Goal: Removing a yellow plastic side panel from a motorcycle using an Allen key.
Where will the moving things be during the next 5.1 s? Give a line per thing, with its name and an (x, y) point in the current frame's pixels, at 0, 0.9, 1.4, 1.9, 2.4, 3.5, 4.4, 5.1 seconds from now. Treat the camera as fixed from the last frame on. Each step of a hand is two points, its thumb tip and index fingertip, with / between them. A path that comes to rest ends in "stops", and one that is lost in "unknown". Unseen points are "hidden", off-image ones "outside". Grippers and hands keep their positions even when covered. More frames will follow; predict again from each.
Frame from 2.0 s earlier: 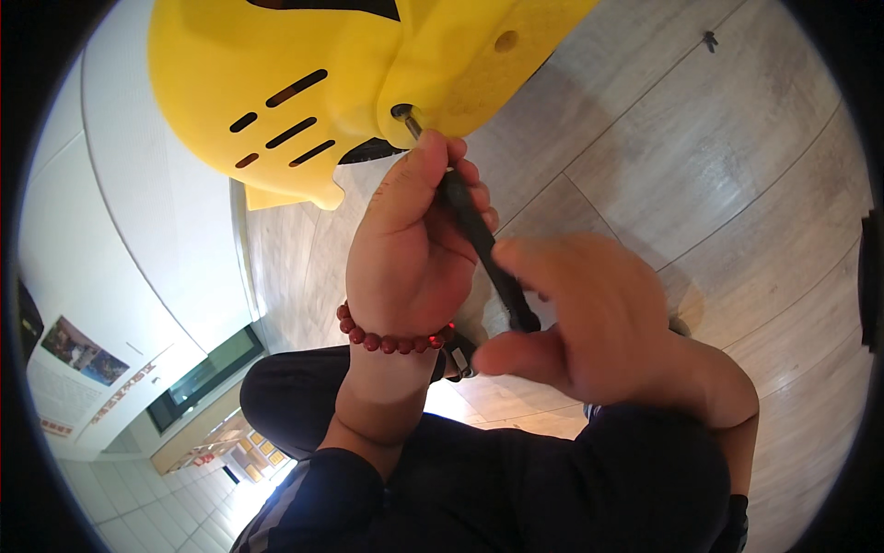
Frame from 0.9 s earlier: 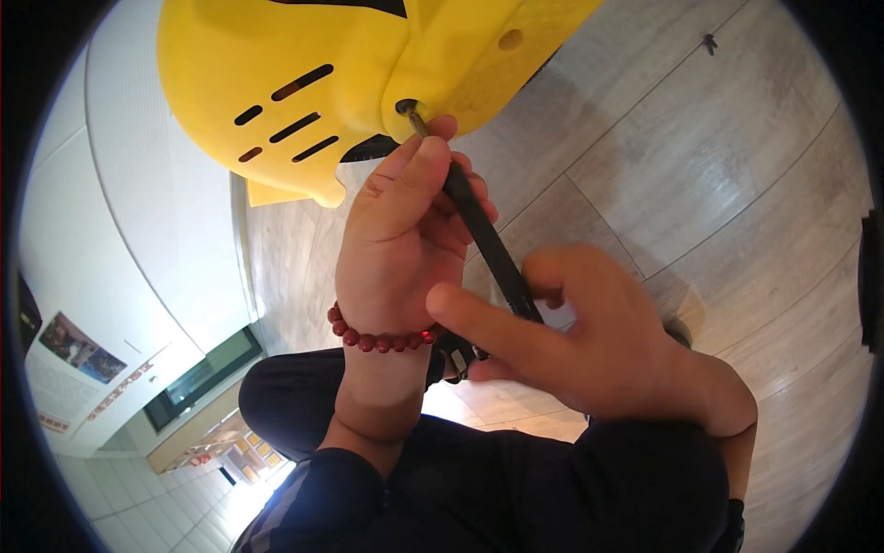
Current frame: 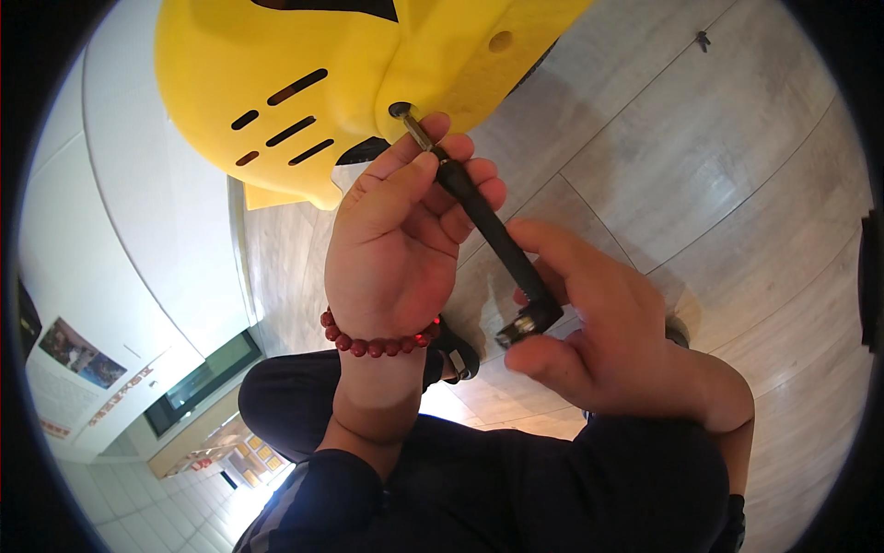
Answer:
black L-shaped wrench with screwdriver bit: (482, 216) (471, 221) (475, 212) (453, 214) (491, 216) (489, 202) (471, 219) (487, 212)
right hand: (492, 366)/(514, 241) (495, 324)/(480, 259) (502, 306)/(511, 250) (498, 320)/(502, 326) (511, 319)/(528, 237) (511, 269)/(517, 221) (483, 300)/(497, 230) (518, 318)/(485, 240)

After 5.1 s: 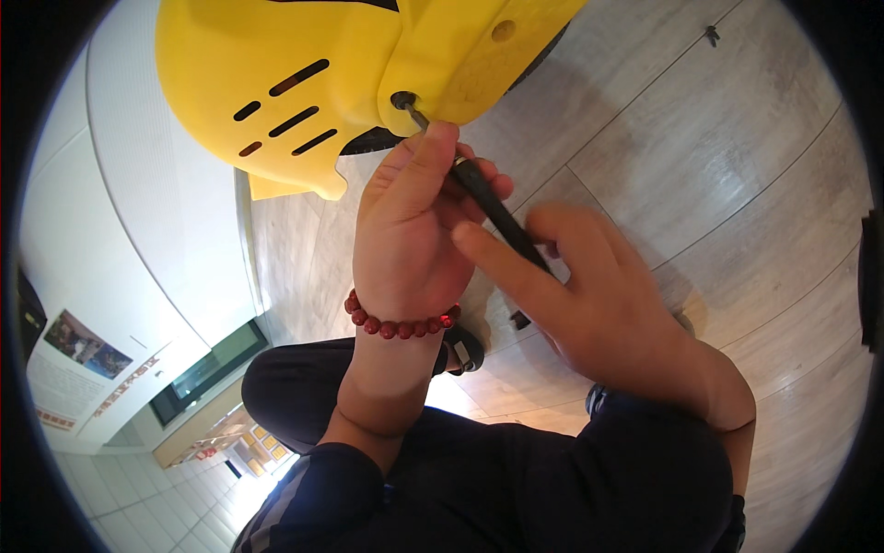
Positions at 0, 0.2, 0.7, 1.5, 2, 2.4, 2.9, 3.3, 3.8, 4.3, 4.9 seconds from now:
black L-shaped wrench with screwdriver bit: (489, 202) (479, 215) (502, 191) (500, 195) (560, 161) (612, 126) (624, 120) (633, 120) (640, 132) (643, 138) (637, 180)
left hand: (416, 138)/(452, 125) (406, 138)/(446, 123) (416, 140)/(458, 116) (396, 102)/(391, 117) (404, 108)/(385, 118) (400, 115)/(383, 129) (404, 108)/(398, 130) (400, 106)/(400, 132) (412, 115)/(403, 132) (419, 106)/(407, 113) (526, 150)/(529, 132)
right hand: (519, 307)/(486, 229) (496, 330)/(507, 186) (553, 249)/(542, 213) (539, 277)/(535, 243) (600, 220)/(601, 194) (647, 166)/(642, 149) (659, 160)/(655, 144) (655, 144)/(651, 131) (661, 155)/(659, 140) (666, 158)/(668, 141) (662, 243)/(658, 227)

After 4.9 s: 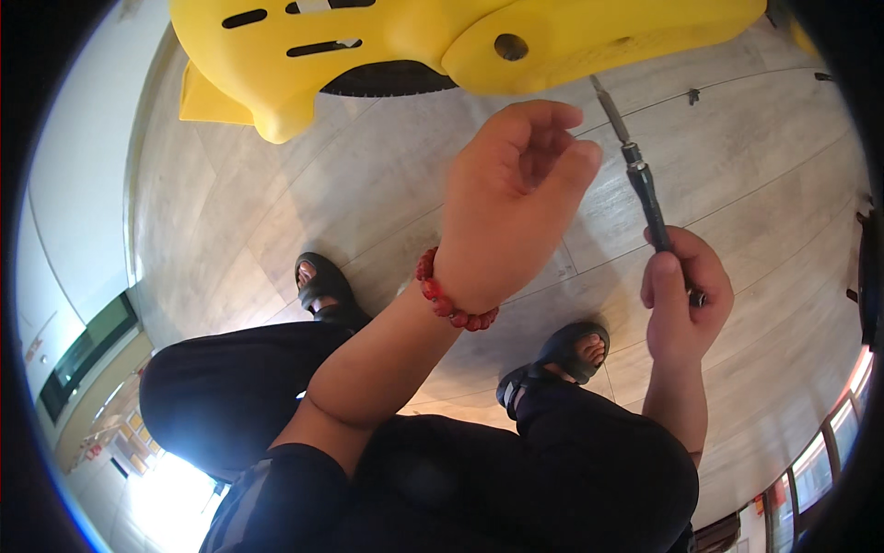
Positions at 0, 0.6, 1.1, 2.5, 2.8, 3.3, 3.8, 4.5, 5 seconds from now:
black L-shaped wrench with screwdriver bit: (645, 196) (582, 186) (595, 186) (699, 184) (706, 158) (721, 134) (728, 105) (677, 180) (672, 179)
left hand: (577, 141)/(572, 124) (478, 92)/(470, 65) (489, 60)/(483, 54) (418, 358)/(415, 368) (394, 363)/(401, 375) (394, 384)/(402, 394) (390, 386)/(396, 391) (481, 279)/(484, 283) (458, 170)/(461, 171)
right hand: (660, 253)/(651, 238) (599, 248)/(599, 230) (615, 250)/(611, 234) (695, 217)/(690, 200) (704, 197)/(694, 177) (715, 186)/(707, 161) (732, 161)/(717, 134) (684, 204)/(685, 198) (673, 205)/(687, 191)

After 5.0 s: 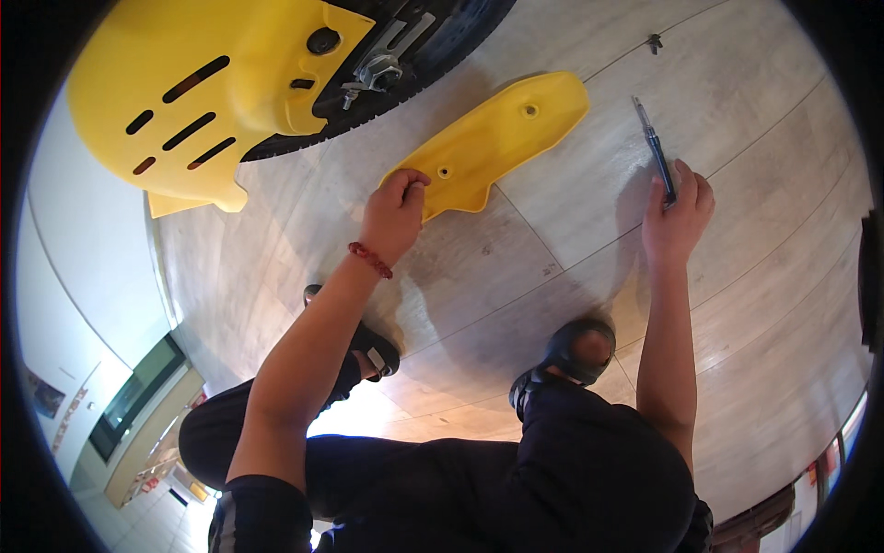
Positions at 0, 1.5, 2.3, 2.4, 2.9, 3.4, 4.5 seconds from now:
long yellow plastic side panel: (486, 144) (486, 144) (482, 146) (483, 143) (527, 117) (552, 103) (552, 103)
left hand: (419, 191)/(425, 191) (438, 157)/(440, 150) (446, 147)/(446, 134) (388, 156)/(381, 141) (431, 162)/(428, 145) (320, 140)/(342, 114) outside
right hand: (662, 179)/(675, 160) (527, 120)/(518, 109) (565, 93)/(556, 63) (590, 82)/(585, 57) (620, 50)/(616, 45) (653, 50)/(656, 47) (672, 150)/(682, 139)

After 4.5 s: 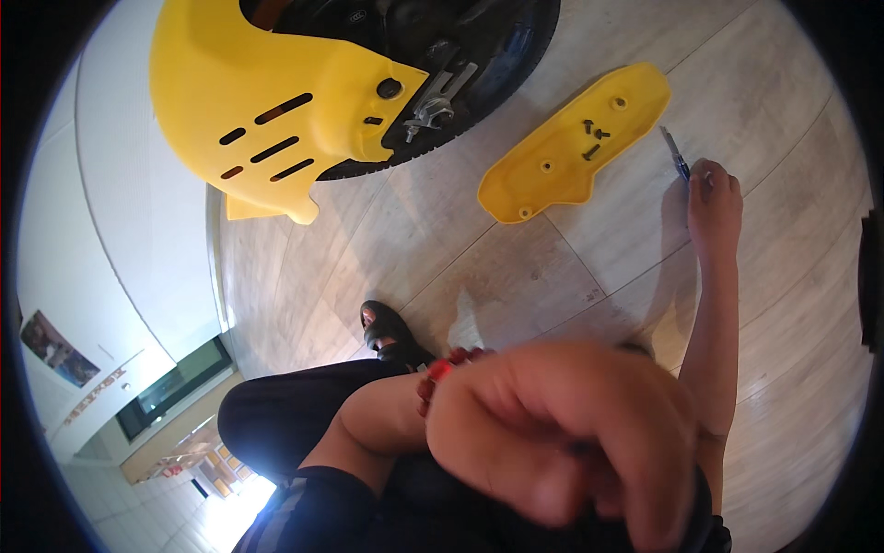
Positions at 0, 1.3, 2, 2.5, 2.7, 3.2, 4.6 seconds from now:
left hand: (521, 517)/(637, 528) (669, 548)/outside (681, 475)/(699, 464) (675, 470)/(698, 454) (657, 450)/(681, 431) (560, 213)/(583, 197) (347, 119)/(348, 106)
right hand: (696, 174)/(705, 162) (701, 178)/(704, 169) (692, 174)/(694, 166) (691, 177)/(695, 168) (681, 184)/(692, 178) (684, 179)/(687, 170) (672, 185)/(671, 170)

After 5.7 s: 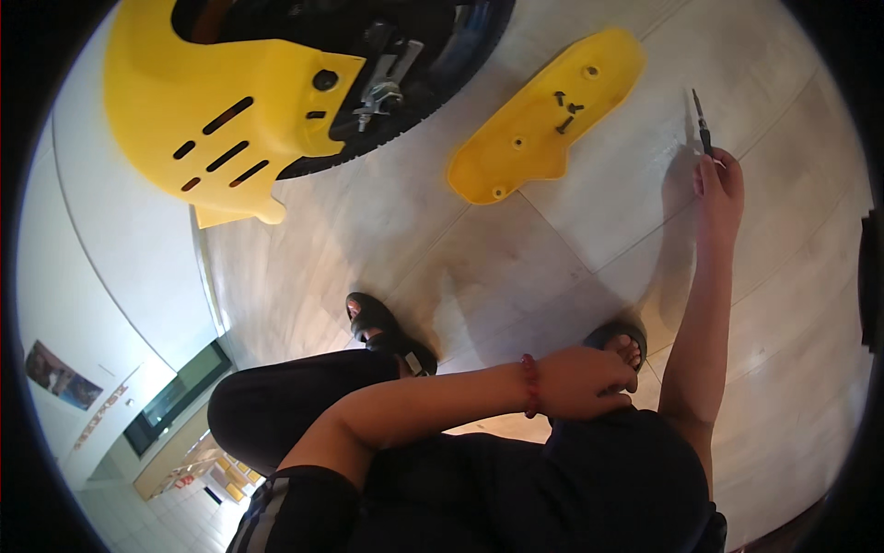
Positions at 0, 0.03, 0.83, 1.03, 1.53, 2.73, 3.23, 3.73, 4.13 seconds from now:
black L-shaped wrench with screwdriver bit: (706, 140) (705, 139) (698, 136) (698, 136) (696, 136) (692, 139) stops

